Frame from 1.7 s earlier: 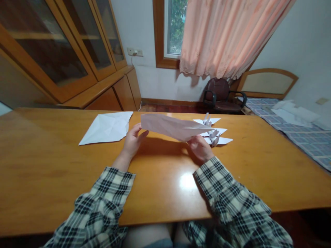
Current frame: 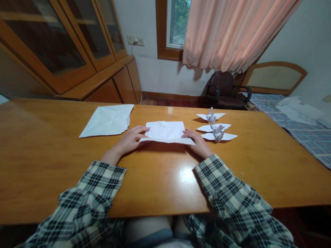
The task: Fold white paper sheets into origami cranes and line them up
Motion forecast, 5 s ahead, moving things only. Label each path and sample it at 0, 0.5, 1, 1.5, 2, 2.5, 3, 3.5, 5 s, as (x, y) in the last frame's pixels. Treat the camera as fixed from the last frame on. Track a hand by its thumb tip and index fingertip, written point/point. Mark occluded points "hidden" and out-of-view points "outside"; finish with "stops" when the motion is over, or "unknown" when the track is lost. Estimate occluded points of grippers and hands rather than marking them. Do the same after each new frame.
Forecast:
left hand: (149, 141)/(151, 140) (149, 137)/(148, 140) (150, 137)/(144, 141) (154, 138)/(160, 136) (166, 141)/(169, 134) (160, 140)/(169, 137) (157, 143)/(166, 140) (163, 149)/(168, 142) (160, 137)/(160, 138)
right hand: (183, 142)/(182, 138) (183, 136)/(183, 142) (182, 137)/(190, 144) (183, 138)/(187, 138) (182, 139)/(178, 133) (179, 140)/(175, 136) (182, 143)/(175, 138) (182, 144)/(174, 144) (180, 139)/(178, 140)

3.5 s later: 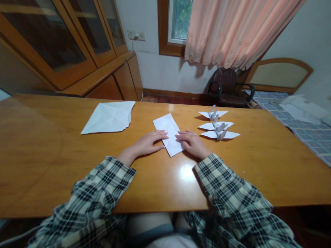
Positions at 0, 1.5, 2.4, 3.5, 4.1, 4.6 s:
white paper sheet: (170, 134) (172, 129) (172, 129) (167, 130) (168, 136) (172, 141)
left hand: (164, 146)/(169, 139) (161, 134)/(161, 135) (162, 135)/(160, 136) (164, 142)/(171, 134) (169, 141)/(173, 138) (177, 137)/(179, 134)
right hand: (183, 141)/(175, 141) (181, 136)/(180, 137) (181, 138)/(183, 139) (185, 137)/(180, 124) (181, 141)/(174, 140) (181, 143)/(173, 140)

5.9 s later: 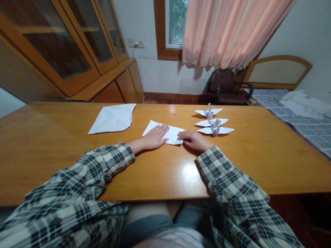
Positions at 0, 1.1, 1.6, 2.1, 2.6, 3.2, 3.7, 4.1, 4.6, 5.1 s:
left hand: (169, 140)/(170, 129) (170, 144)/(172, 131) (169, 142)/(171, 131) (170, 145)/(171, 131) (169, 143)/(171, 129) (169, 144)/(175, 135) (169, 144)/(174, 133) (171, 144)/(173, 132) (172, 146)/(173, 131) (173, 147)/(173, 131)
right hand: (185, 141)/(177, 140) (184, 134)/(182, 134) (182, 133)/(183, 136) (182, 130)/(183, 133) (178, 129)/(180, 130) (180, 128)/(179, 127) (176, 146)/(170, 142) (175, 151)/(171, 143) (172, 157)/(170, 143) (172, 154)/(176, 137)

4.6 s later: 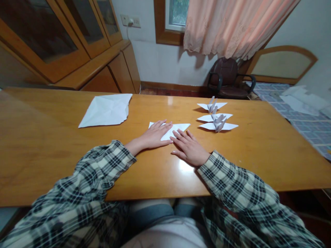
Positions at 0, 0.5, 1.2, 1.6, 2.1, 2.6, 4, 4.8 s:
white paper sheet: (171, 132) (172, 132) (172, 132) (171, 132) (172, 132) (171, 133) (174, 128) (174, 124)
left hand: (172, 142)/(173, 125) (173, 142)/(173, 125) (173, 143)/(173, 126) (173, 143)/(173, 125) (173, 143)/(174, 127) (173, 145)/(174, 127) (160, 122)/(162, 124) (163, 122)/(161, 127)
right hand: (173, 153)/(170, 138) (172, 150)/(177, 132) (177, 139)/(183, 127) (177, 139)/(182, 127) (173, 147)/(172, 134) (174, 147)/(172, 135) (190, 126)/(190, 125) (189, 126)/(189, 131)

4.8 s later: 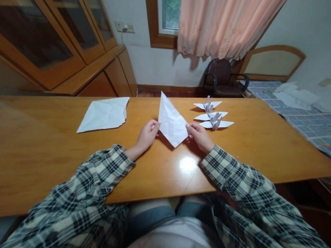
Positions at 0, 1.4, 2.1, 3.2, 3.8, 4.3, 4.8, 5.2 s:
white paper sheet: (172, 124) (177, 131) (176, 132) (174, 134) stops
left hand: (161, 123)/(159, 128) (168, 137)/(171, 131) (167, 137)/(171, 129) (168, 139)/(174, 134) (171, 142)/(176, 139) (171, 142)/(172, 132) (172, 140)/(173, 133) (171, 139)/(173, 133)
right hand: (186, 125)/(187, 130) (192, 124)/(189, 116) (193, 133)/(185, 132) (184, 142)/(181, 142) (184, 133)/(184, 135) (183, 131)/(182, 130) (180, 129)/(180, 130) (180, 129)/(179, 130)

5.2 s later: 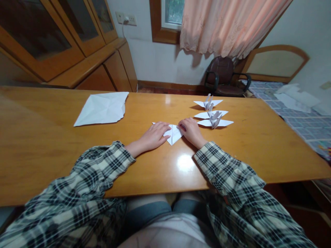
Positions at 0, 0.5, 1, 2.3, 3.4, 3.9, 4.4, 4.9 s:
left hand: (169, 136)/(172, 130) (172, 140)/(175, 133) (174, 141)/(175, 131) (170, 139)/(172, 125) unknown
right hand: (179, 126)/(178, 128) (179, 126)/(179, 128) (179, 126)/(175, 124) (177, 144)/(169, 142) (180, 136)/(176, 131) (182, 134)/(181, 126) (181, 134)/(181, 130) (175, 142)/(172, 135)

